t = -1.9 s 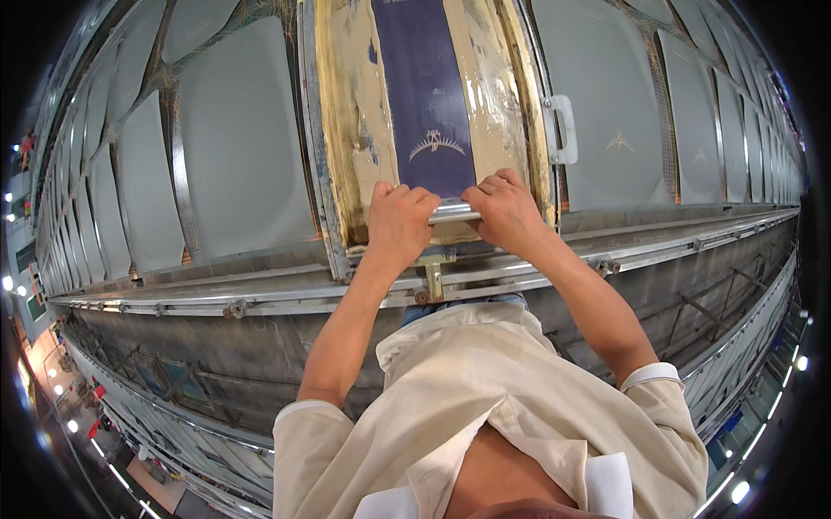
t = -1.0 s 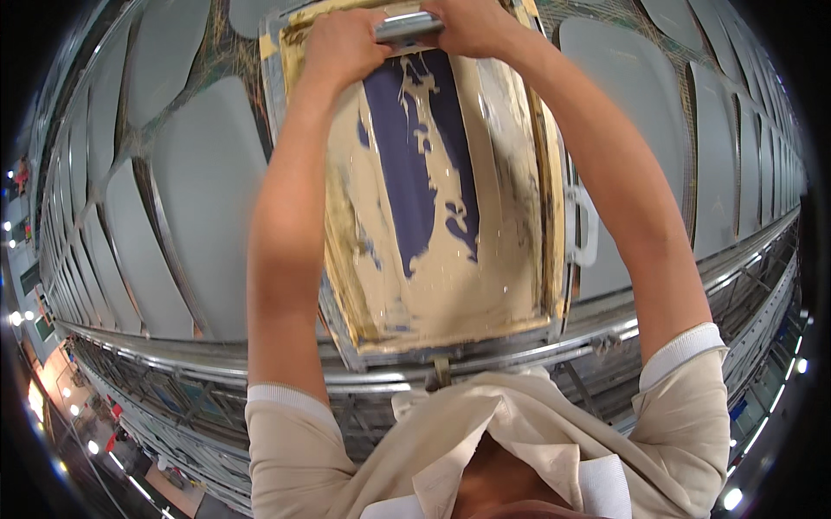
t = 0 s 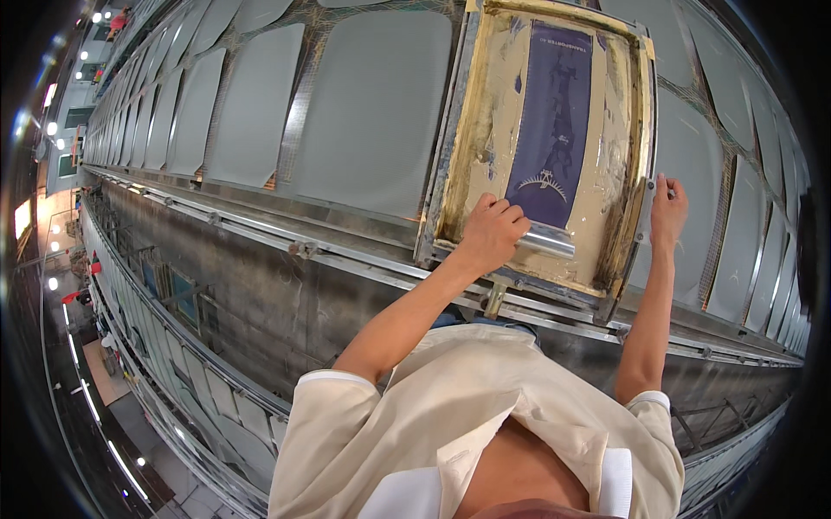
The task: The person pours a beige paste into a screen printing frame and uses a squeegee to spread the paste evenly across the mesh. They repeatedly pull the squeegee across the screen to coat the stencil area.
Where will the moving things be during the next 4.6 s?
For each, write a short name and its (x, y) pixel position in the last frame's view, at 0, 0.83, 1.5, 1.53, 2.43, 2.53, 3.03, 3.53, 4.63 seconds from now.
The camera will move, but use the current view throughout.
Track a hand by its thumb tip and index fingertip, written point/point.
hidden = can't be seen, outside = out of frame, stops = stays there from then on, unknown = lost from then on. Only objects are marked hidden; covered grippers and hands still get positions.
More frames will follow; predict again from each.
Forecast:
metal-handled squeegee: (532, 237) (359, 217) (406, 9) (405, 9) (365, 181) (374, 138) (414, 2) (381, 132) (271, 170)
screen printing frame with white handle: (548, 140) (400, 114) (395, 107) (395, 107) (395, 107) (395, 107) (395, 107) (395, 107) (311, 93)
left hand: (509, 240)/(522, 229) (343, 217)/(352, 207) (395, 21)/(399, 13) (397, 19)/(399, 11) (352, 179)/(356, 173) (359, 139)/(362, 133) (404, 13)/(408, 4) (366, 135)/(371, 127) (262, 175)/(265, 166)
right hand: (657, 177)/(656, 187) (497, 117)/(504, 126) (414, 13)/(427, 1) (415, 13)/(428, 2) (385, 184)/(383, 177) (393, 144)/(395, 137) (424, 13)/(429, 7) (396, 139)/(399, 130) (381, 91)/(390, 94)

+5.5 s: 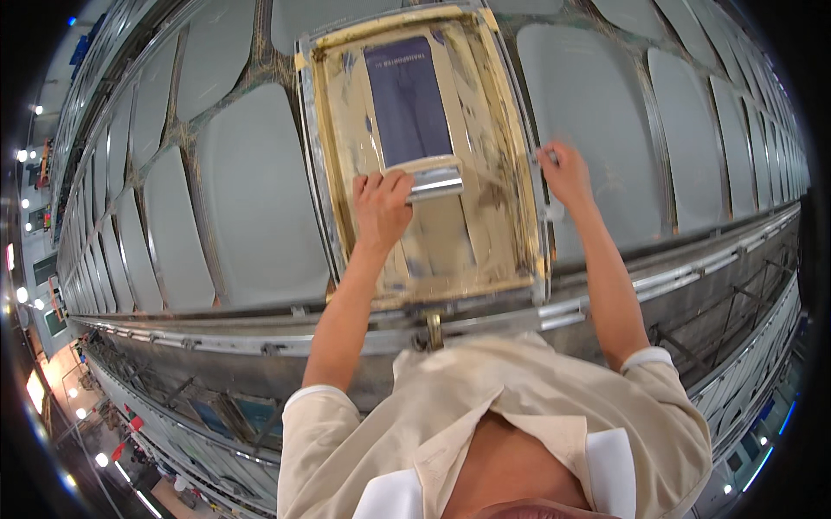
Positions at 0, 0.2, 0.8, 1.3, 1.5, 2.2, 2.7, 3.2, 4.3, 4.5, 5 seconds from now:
metal-handled squeegee: (418, 186) (402, 63) (399, 53) (448, 262) (434, 189) (403, 59) (445, 245) (436, 271) (395, 37) (414, 108) (437, 261)
screen printing frame with white handle: (421, 156) (421, 153) (421, 153) (421, 153) (421, 153) (421, 153) (421, 153) (419, 152) (423, 147) (424, 151) (250, 211)
left hand: (398, 194)/(409, 180) (384, 75)/(389, 68) (387, 65)/(382, 58) (425, 267)/(433, 257) (411, 194)/(415, 185) (390, 70)/(387, 62) (428, 253)/(429, 243) (424, 284)/(429, 273) (377, 49)/(381, 45) (394, 116)/(403, 108) (417, 274)/(417, 260)
right hand: (538, 153)/(543, 154) (514, 111)/(520, 100) (415, 56)/(420, 44) (471, 260)/(465, 250) (457, 188)/(454, 176) (422, 62)/(421, 53) (460, 250)/(462, 231) (534, 123)/(539, 127) (549, 150)/(551, 156) (548, 142)/(550, 150) (529, 93)/(535, 96)

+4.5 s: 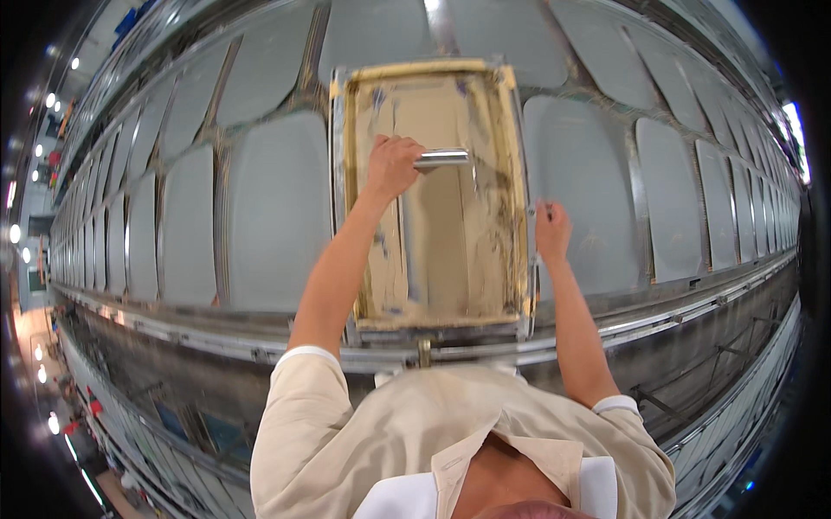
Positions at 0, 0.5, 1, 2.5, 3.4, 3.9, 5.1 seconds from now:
metal-handled squeegee: (430, 160) (431, 295) (308, 287) (312, 275) (294, 282) (293, 295) (273, 281)
screen printing frame with white handle: (432, 197) (273, 223) stops
left hand: (412, 164)/(420, 158) (412, 306)/(414, 292) (296, 293)/(295, 289) (301, 287)/(302, 279) (287, 268)/(298, 271) (282, 284)/(288, 284) (277, 293)/(274, 291)
right hand: (538, 200)/(540, 208) (526, 157)/(531, 160) (397, 183)/(405, 189) unknown

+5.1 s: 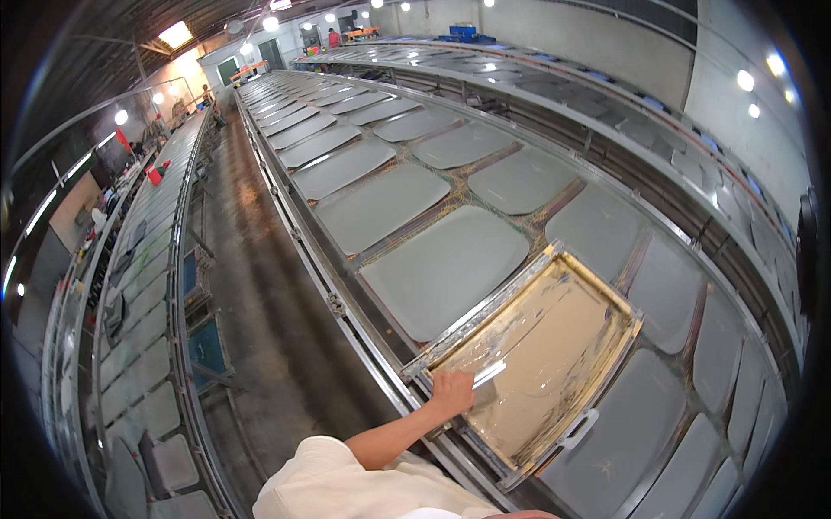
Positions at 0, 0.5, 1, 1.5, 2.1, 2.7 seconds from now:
metal-handled squeegee: (476, 381) (509, 400) (505, 400) (524, 363) (598, 282) (508, 391)
left hand: (469, 391)/(466, 387) (496, 403)/(497, 396) (488, 395)/(497, 391) (516, 356)/(524, 353) (591, 284)/(594, 276) (498, 383)/(506, 378)
right hand: outside outside (601, 415)/(605, 416) (594, 396)/(596, 402) (599, 295)/(605, 290) (517, 403)/(524, 396)

